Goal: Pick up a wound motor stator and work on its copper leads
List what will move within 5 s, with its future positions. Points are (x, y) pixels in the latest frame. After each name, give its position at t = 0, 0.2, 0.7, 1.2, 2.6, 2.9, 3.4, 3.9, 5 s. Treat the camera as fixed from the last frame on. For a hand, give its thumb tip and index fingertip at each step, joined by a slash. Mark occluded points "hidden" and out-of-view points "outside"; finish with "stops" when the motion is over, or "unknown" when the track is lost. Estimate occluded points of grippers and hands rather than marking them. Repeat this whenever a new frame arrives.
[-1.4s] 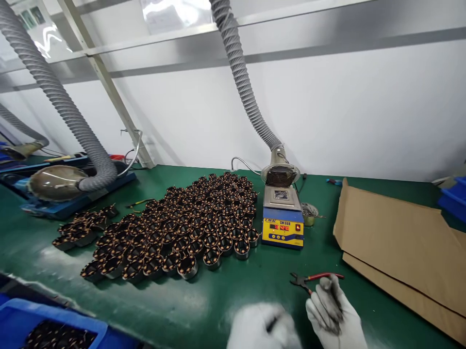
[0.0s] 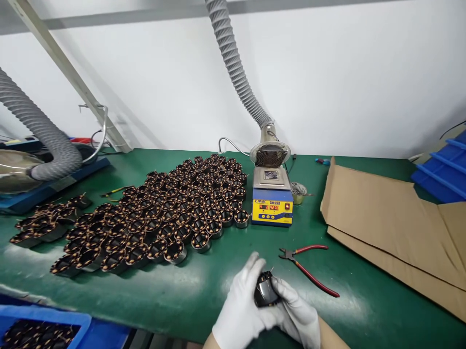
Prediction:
left hand: (271, 305)/(265, 267) (270, 289)/(271, 274) (261, 265)/(264, 262) (267, 300)/(262, 268) (254, 264)/(249, 254) (259, 270)/(254, 269) (262, 271)/(261, 262) (255, 273)/(253, 269) (252, 264)/(252, 261)
right hand: (271, 281)/(259, 278) (272, 282)/(260, 275) (270, 275)/(258, 274) (274, 265)/(250, 276) (254, 299)/(260, 287) (253, 298)/(261, 288) (253, 298)/(259, 285) stops

